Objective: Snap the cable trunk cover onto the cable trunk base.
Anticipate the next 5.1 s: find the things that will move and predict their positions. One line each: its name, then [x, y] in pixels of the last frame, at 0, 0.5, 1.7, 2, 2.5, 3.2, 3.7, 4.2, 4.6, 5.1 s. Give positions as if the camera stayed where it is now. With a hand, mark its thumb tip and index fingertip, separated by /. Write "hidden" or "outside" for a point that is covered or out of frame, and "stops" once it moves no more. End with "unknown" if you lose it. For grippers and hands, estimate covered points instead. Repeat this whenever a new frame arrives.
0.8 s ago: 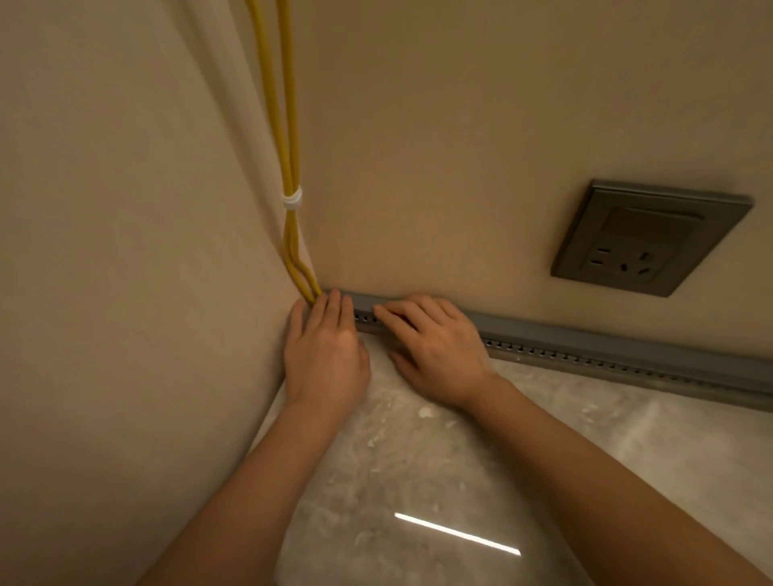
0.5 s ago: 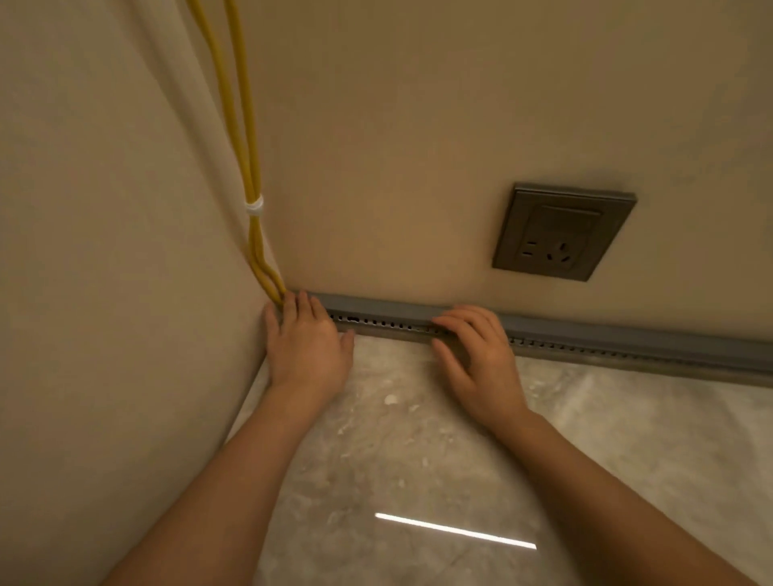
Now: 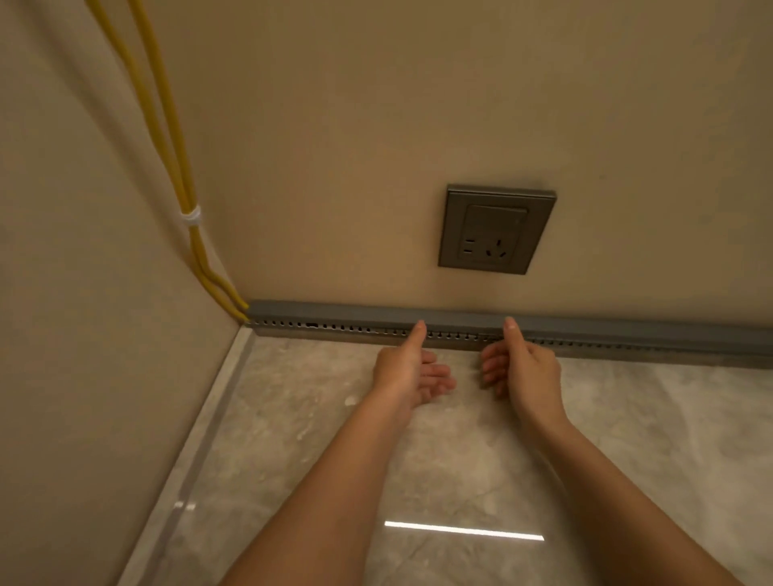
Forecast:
long gray cable trunk cover: [531, 326] [533, 321] [542, 319] [538, 321] [574, 321] [620, 324] [596, 321] [600, 323] [641, 325] [647, 325]
left hand: [424, 322]/[444, 359] [435, 312]/[467, 340] [436, 311]/[460, 330] [434, 310]/[463, 337] [514, 311]/[547, 345] [511, 310]/[537, 342] [511, 307]/[535, 339] [551, 311]/[583, 342] [612, 316]/[658, 345] [602, 320]/[589, 325]
right hand: [508, 317]/[481, 355] [504, 317]/[478, 339] [541, 323]/[536, 331] [540, 324]/[537, 326] [543, 324]/[543, 343] [651, 333]/[640, 362] [638, 325]/[654, 330] [639, 326]/[653, 337] [644, 321]/[664, 353] [742, 331]/[738, 356]

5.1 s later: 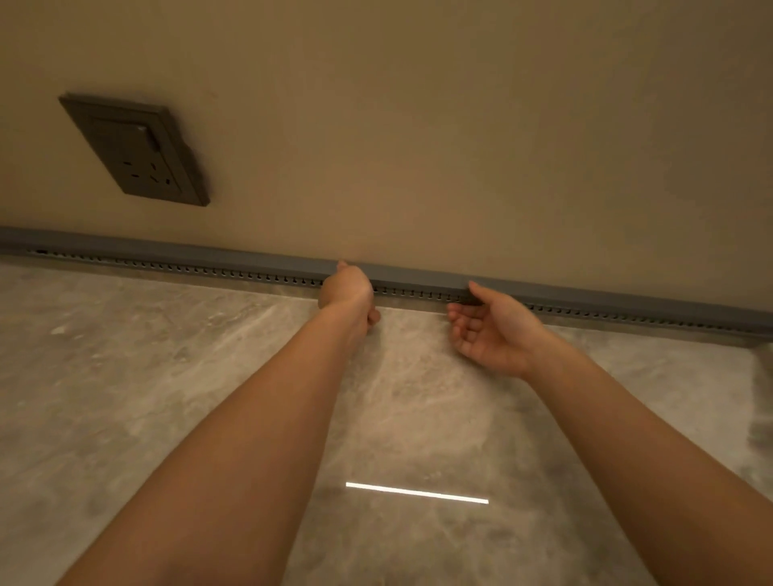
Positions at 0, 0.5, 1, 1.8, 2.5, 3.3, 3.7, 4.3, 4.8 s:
long gray cable trunk cover: [386, 275] [396, 277] [412, 278] [430, 280] [435, 280] [469, 287] [477, 288] [487, 288] [514, 292]
left hand: [347, 269]/[356, 277] [348, 260]/[367, 271] [446, 273]/[462, 309] [458, 274]/[483, 309] [451, 275]/[468, 309] [518, 293]/[538, 309] [517, 292]/[532, 307] [519, 289]/[535, 308] [627, 300]/[651, 335]
right hand: [461, 284]/[448, 307] [470, 282]/[463, 289] [469, 284]/[466, 300] [490, 283]/[482, 311] [549, 297]/[543, 307] [544, 295]/[553, 306] [573, 297]/[575, 311] [659, 309]/[657, 320] [658, 307]/[659, 317]

